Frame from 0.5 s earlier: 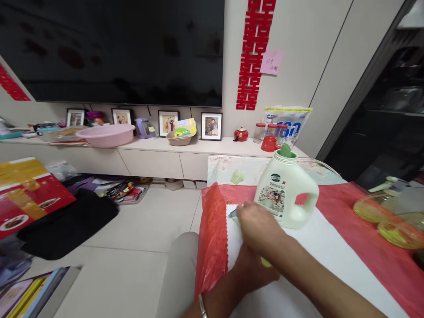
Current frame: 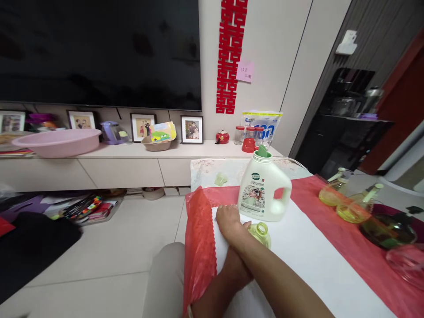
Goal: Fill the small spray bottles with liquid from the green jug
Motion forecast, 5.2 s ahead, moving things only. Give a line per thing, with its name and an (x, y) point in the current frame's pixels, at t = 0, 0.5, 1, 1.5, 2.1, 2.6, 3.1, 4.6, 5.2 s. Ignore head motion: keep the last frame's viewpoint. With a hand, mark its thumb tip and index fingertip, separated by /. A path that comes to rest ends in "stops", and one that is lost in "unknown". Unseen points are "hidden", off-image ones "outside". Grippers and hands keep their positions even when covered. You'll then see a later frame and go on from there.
small yellow-green spray bottle: (260, 237) (259, 240) (259, 244) (259, 244) (260, 243) (260, 244) (259, 244) (263, 253) (262, 253)
grey trigger spray head: (232, 201) (250, 181) (303, 197) (281, 204) (273, 223) (274, 224) (269, 226) (262, 223) (263, 222)
right hand: (212, 217)/(219, 209) (246, 190)/(243, 161) (290, 204)/(303, 174) (275, 211)/(285, 181) (265, 228)/(266, 200) (264, 232)/(263, 204) (264, 235)/(263, 205) (266, 238)/(258, 226) (266, 241)/(260, 226)

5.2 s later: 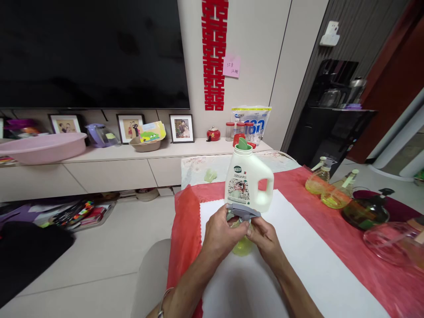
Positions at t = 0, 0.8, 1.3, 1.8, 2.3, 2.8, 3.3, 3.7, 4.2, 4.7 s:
small yellow-green spray bottle: (242, 242) (243, 242) (242, 241) (241, 238) (240, 240) (244, 242) (243, 240) (243, 243) (292, 235) (357, 219)
grey trigger spray head: (243, 213) (242, 214) (244, 214) (245, 212) (246, 217) (253, 218) (244, 209) (246, 205) (305, 197) (370, 191)
left hand: (246, 224)/(243, 211) (243, 224)/(239, 213) (236, 232)/(233, 215) (234, 240)/(232, 222) (243, 255)/(236, 220) (245, 248)/(234, 224) (247, 247)/(233, 223) (247, 247)/(233, 225) (244, 255)/(233, 223) (241, 253)/(237, 228)
right hand: (246, 231)/(242, 217) (248, 225)/(244, 213) (244, 229)/(242, 210) (245, 228)/(242, 215) (243, 231)/(241, 219) (240, 227)/(244, 219) (249, 229)/(244, 215) (242, 225)/(241, 195) (295, 214)/(292, 190) (360, 197)/(376, 195)

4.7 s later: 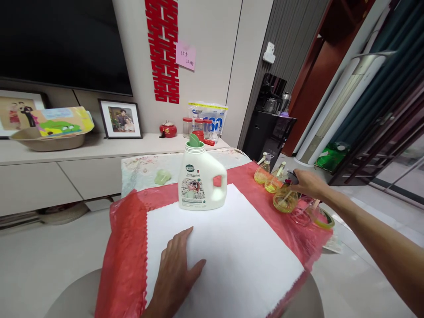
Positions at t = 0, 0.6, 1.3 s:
pale green detergent jug: (200, 178) (200, 178) (218, 174)
left hand: (197, 257)/(192, 231) (194, 261)/(196, 237) (188, 255)/(195, 240)
right hand: (287, 183)/(295, 180) (255, 176)/(253, 167) (231, 166)/(234, 167)

